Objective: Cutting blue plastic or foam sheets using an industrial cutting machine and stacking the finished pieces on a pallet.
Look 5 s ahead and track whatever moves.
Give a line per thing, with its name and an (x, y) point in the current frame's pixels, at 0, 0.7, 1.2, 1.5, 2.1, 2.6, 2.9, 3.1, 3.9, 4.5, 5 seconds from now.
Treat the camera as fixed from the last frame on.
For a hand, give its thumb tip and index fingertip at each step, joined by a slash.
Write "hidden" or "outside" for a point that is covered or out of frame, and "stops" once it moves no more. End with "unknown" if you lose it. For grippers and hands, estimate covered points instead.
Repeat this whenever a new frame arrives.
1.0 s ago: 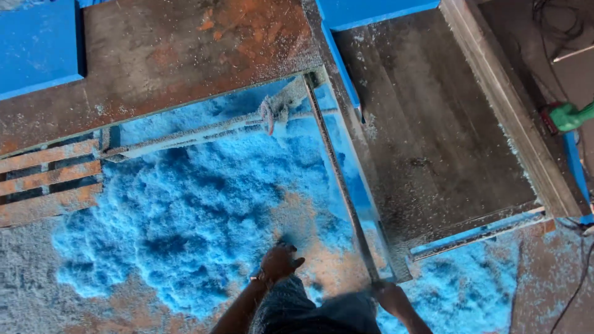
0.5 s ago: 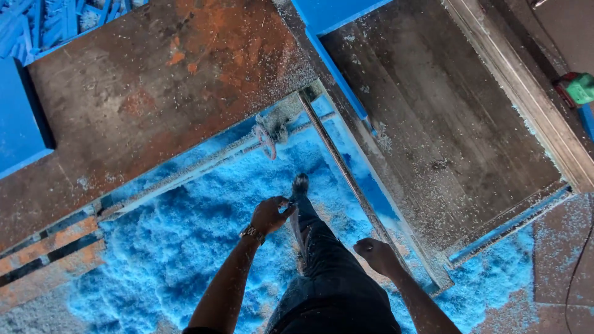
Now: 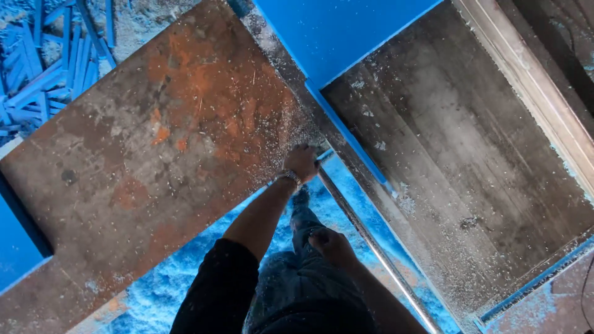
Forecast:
long blue offcut strip: (346, 133) (286, 141) (77, 99) (59, 112) stops
blue rectangular plastic sheet: (339, 28) (339, 28) (339, 28) (339, 28) (347, 4) (283, 3) (186, 130) (174, 200) (94, 327) outside outside
left hand: (318, 161)/(315, 151) (264, 142)/(264, 130) (121, 125)/(128, 121) (192, 126)/(196, 129) (273, 24)/(271, 38) (220, 56)/(218, 62) (148, 194)/(157, 200) (81, 253)/(97, 257) outside outside outside
right hand: (311, 240)/(313, 237) (299, 246)/(304, 243) (251, 214)/(258, 212) (251, 175)/(268, 177) (271, 186)/(273, 156) (278, 196)/(285, 189) (327, 222)/(309, 229) (280, 236)/(269, 241) (201, 310)/(207, 302) outside outside

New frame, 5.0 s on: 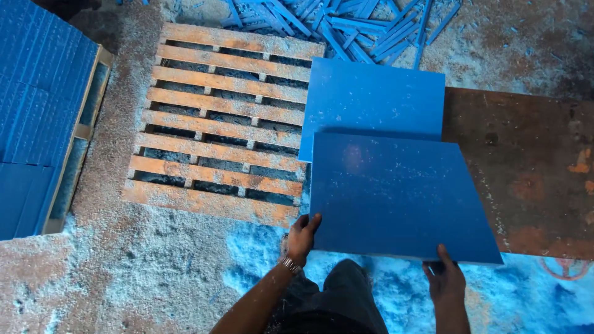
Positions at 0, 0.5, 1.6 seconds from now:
blue rectangular plastic sheet: (397, 196) (388, 134) (347, 128)
left hand: (318, 216)/(318, 219) (315, 151)/(306, 153) (298, 97)/(288, 122)
right hand: (443, 251)/(442, 250) (419, 184)/(418, 195) (411, 165)/(422, 169)

